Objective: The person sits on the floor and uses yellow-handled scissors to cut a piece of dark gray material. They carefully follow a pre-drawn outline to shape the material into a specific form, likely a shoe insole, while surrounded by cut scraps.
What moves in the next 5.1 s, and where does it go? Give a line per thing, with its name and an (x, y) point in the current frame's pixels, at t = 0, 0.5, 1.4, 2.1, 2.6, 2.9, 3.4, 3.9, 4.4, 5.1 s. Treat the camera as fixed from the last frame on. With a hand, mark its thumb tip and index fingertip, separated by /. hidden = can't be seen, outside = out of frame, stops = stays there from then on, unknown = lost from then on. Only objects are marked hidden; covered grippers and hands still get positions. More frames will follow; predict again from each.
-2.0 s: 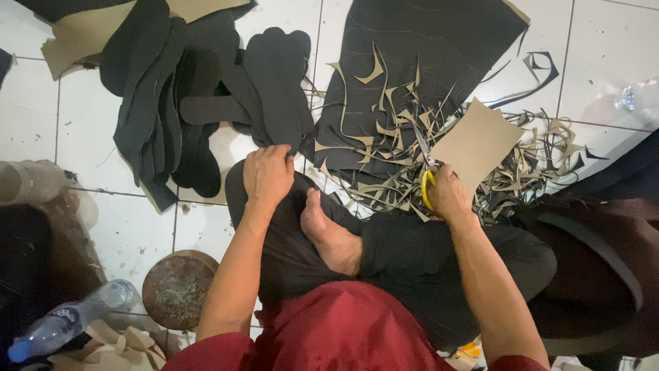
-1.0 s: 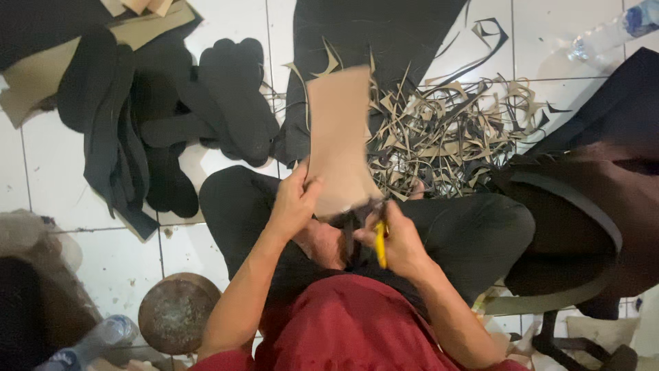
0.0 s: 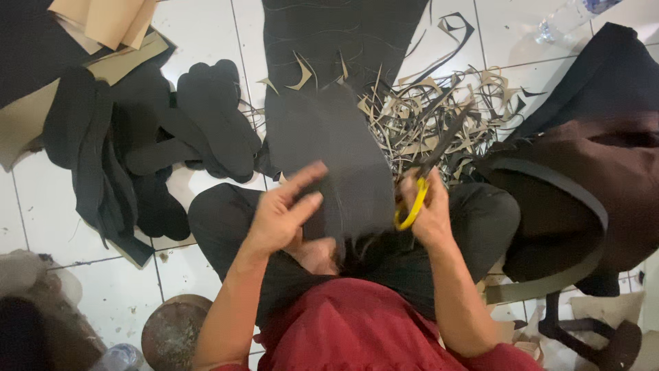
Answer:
yellow-handled scissors: (424, 175) (357, 228) (356, 229) (350, 230) (357, 230) (356, 230) (364, 233) (353, 229) (365, 225) (358, 222)
dark gray insole material with tan backing: (338, 165) (266, 109) (301, 124) (272, 122) (300, 132) (299, 133) (308, 140) (298, 139) (321, 167) (315, 178)
left hand: (319, 199)/(321, 169) (296, 178)/(288, 146) (308, 183)/(287, 140) (300, 176)/(278, 132) (316, 187)/(297, 144) (316, 190)/(296, 145) (327, 196)/(310, 151) (301, 173)/(286, 142) (325, 188)/(304, 148) (312, 182)/(290, 142)
right hand: (406, 184)/(407, 175) (351, 246)/(347, 241) (350, 240)/(351, 242) (345, 246)/(354, 247) (350, 238)/(356, 242) (348, 237)/(355, 240) (351, 237)/(355, 236) (348, 246)/(342, 242) (349, 248)/(343, 221) (353, 235)/(352, 231)

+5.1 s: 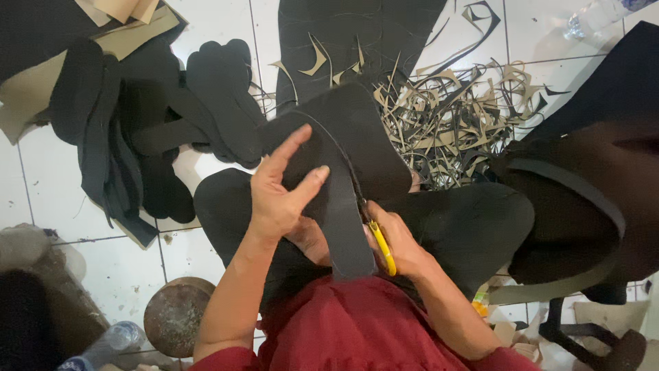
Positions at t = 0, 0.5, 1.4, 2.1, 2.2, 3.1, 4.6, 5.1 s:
yellow-handled scissors: (369, 216) (374, 215) (379, 211) (382, 208) (384, 208) (397, 206) (386, 203) (388, 206)
dark gray insole material with tan backing: (329, 170) (331, 188) (334, 206) (330, 215) (328, 215) (304, 214) (268, 176) (256, 158)
left hand: (326, 174)/(307, 131) (331, 189)/(318, 145) (342, 205)/(344, 165) (342, 211)/(353, 174) (340, 209)/(353, 174) (268, 173)/(296, 127) (331, 183)/(326, 174) (317, 182)/(314, 171)
right hand: (363, 230)/(362, 225) (369, 222)/(374, 226) (373, 216)/(367, 211) (370, 218)/(367, 202) (375, 215)/(374, 207) (390, 211)/(394, 218) (378, 205)/(376, 217) (379, 209)/(381, 220)

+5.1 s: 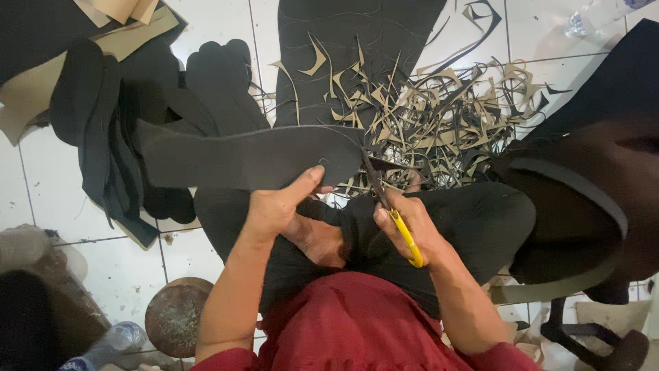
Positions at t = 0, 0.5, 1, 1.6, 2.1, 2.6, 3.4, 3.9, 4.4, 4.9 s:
yellow-handled scissors: (388, 206) (371, 206) (379, 204) (376, 208) (370, 210) (375, 211) (372, 212) (375, 214) (388, 217) (390, 232)
dark gray insole material with tan backing: (255, 159) (264, 125) (267, 114) (262, 105) (264, 113) (273, 115) (300, 135) (303, 142) (325, 163) (330, 175)
left hand: (317, 182)/(314, 171) (332, 158)/(280, 135) (333, 173)/(305, 141) (322, 174)/(300, 134) (315, 169)/(288, 128) (313, 178)/(292, 135) (322, 185)/(306, 136) (309, 176)/(308, 142) (329, 174)/(319, 123) (333, 180)/(314, 130)
right hand: (379, 209)/(381, 219) (363, 211)/(362, 217) (372, 205)/(363, 206) (372, 212)/(376, 221) (362, 222)/(363, 219) (369, 214)/(373, 223) (366, 222)/(369, 222) (364, 216)/(378, 227) (370, 218)/(360, 190) (364, 223)/(362, 225)

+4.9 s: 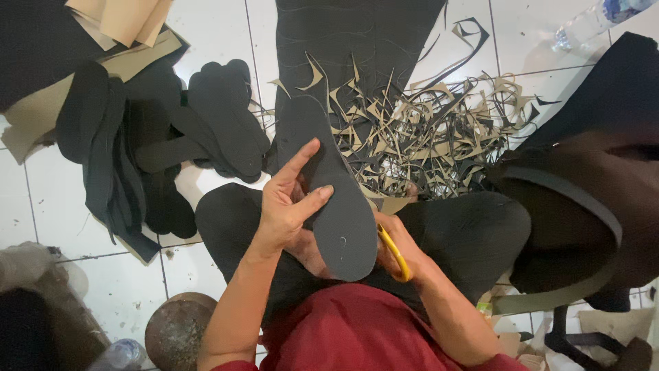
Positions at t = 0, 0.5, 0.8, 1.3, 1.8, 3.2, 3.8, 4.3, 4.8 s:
yellow-handled scissors: (387, 242) (389, 262) (386, 253) (382, 238) (377, 224) (384, 216) (388, 219) (363, 215) (369, 214)
dark gray insole material with tan backing: (327, 188) (325, 200) (344, 214) (343, 215) (353, 227) (313, 238) (291, 235) (277, 187) (269, 205)
left hand: (330, 192)/(311, 145) (314, 176)/(292, 132) (334, 191)/(318, 149) (332, 193)/(316, 151) (346, 205)/(337, 163) (327, 212)/(332, 177) (313, 216)/(329, 185) (316, 176)/(315, 142) (344, 175)/(318, 145)
right hand: (361, 233)/(360, 236) (354, 249)/(361, 246) (357, 247)/(356, 227) (355, 242)/(358, 235) (361, 220)/(355, 217) (377, 221)/(385, 223) (382, 227)/(397, 234) (360, 222)/(357, 225) (359, 218)/(354, 215)

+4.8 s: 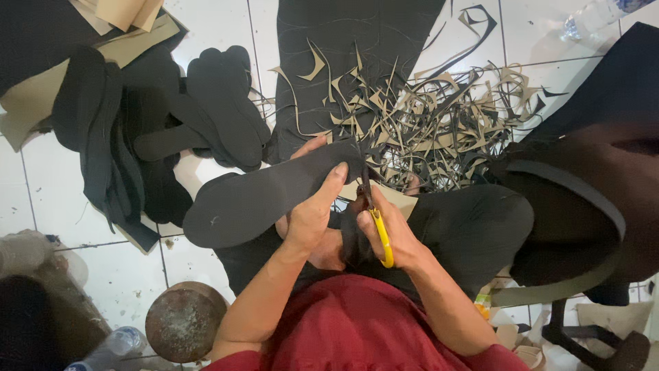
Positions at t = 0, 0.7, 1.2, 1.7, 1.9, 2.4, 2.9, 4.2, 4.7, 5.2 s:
yellow-handled scissors: (372, 207) (373, 208) (371, 207) (378, 203) (379, 202) (381, 204) (380, 205) (370, 211) (372, 211) (439, 192)
dark gray insole material with tan backing: (270, 196) (257, 170) (270, 133) (279, 133) (282, 129) (289, 117) (291, 115) (286, 114) (285, 114) (172, 102)
left hand: (347, 167)/(321, 136) (335, 165)/(314, 134) (342, 167)/(323, 155) (341, 172)/(322, 150) (336, 170)/(319, 146) (333, 171)/(319, 144) (331, 169)/(321, 141) (331, 168)/(314, 139) (330, 172)/(313, 143) (216, 176)/(204, 165)
right hand: (362, 211)/(356, 208) (367, 210)/(363, 217) (362, 210)/(353, 209) (372, 202)/(361, 205) (373, 200)/(364, 204) (374, 205)/(372, 211) (374, 209)/(376, 216) (362, 217)/(369, 224) (365, 219)/(372, 228) (427, 187)/(425, 198)

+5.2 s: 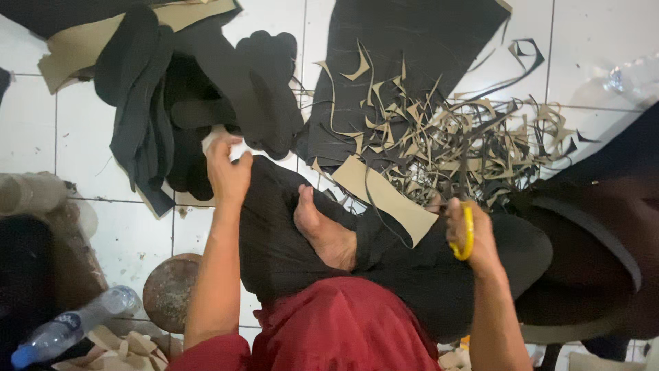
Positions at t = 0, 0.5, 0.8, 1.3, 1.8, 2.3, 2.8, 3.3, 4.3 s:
yellow-handled scissors: (464, 211) (464, 187) (460, 184) (472, 198) (437, 236) (458, 233) (427, 215) (408, 225) (413, 228)
dark gray insole material with tan backing: (221, 72) (222, 87) (222, 87) hidden hidden hidden hidden hidden hidden
dark gray offcut with tan backing: (384, 200) (384, 200) (384, 201) (355, 156) (367, 172) (421, 200) (391, 134) (381, 110) (364, 121)
left hand: (249, 153)/(241, 140) (326, 186)/(328, 162) (375, 215)/(390, 194) (361, 179)/(361, 178) (359, 200)/(360, 198) (372, 200)/(334, 166) (398, 191)/(401, 162) (400, 159)/(391, 122) (388, 168)/(365, 120)
right hand: (453, 203)/(449, 214) (448, 185)/(454, 193) (448, 187)/(452, 196) (457, 202)/(463, 208) (425, 233)/(415, 239) (429, 235)/(437, 232) (418, 217)/(407, 215) (405, 236)/(385, 215) (408, 235)/(385, 202)

